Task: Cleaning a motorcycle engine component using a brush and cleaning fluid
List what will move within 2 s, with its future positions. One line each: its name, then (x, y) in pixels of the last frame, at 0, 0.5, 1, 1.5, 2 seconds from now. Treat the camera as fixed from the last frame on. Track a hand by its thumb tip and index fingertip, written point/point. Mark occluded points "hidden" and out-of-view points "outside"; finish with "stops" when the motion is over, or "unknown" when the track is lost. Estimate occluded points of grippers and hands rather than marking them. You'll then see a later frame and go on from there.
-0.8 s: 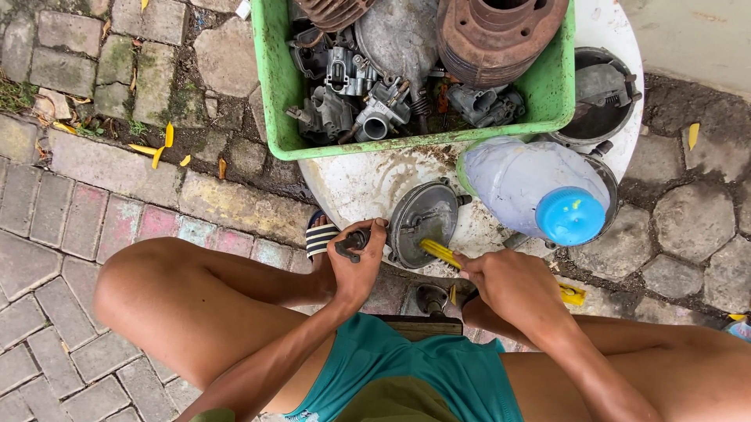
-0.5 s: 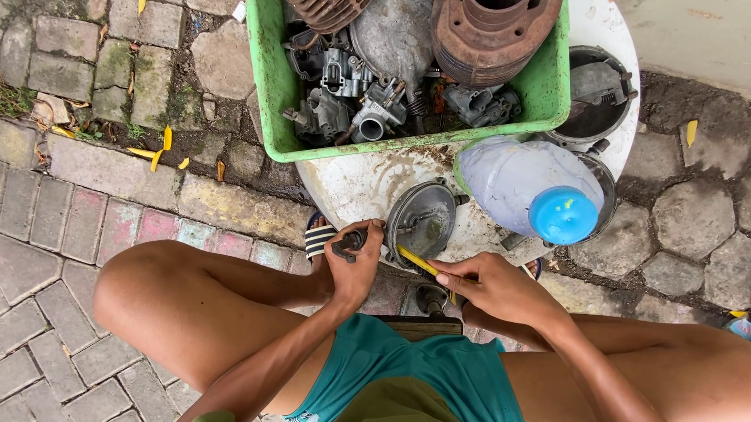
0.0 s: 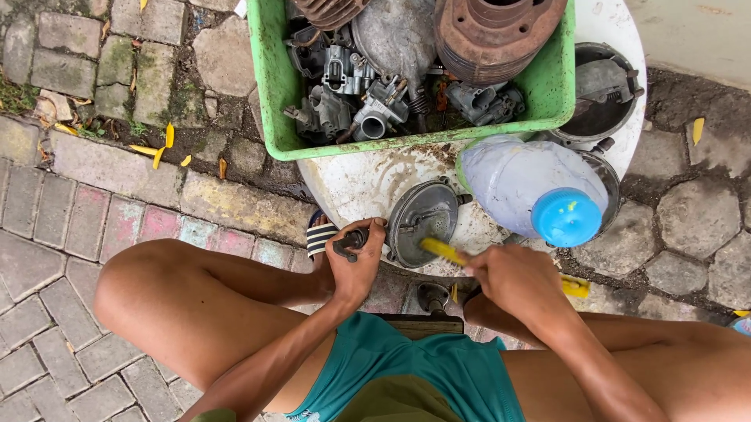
yellow brush: (493, 266) (491, 267) (470, 279) (502, 251) (495, 252)
left hand: (380, 219)/(385, 220) (378, 219)/(383, 220) (380, 218)/(385, 221) (376, 217)/(382, 226) (371, 209)/(370, 236)
right hand: (469, 276)/(462, 270) (482, 272)/(468, 270) (455, 282)/(449, 276) (478, 260)/(468, 257) (472, 260)/(462, 254)

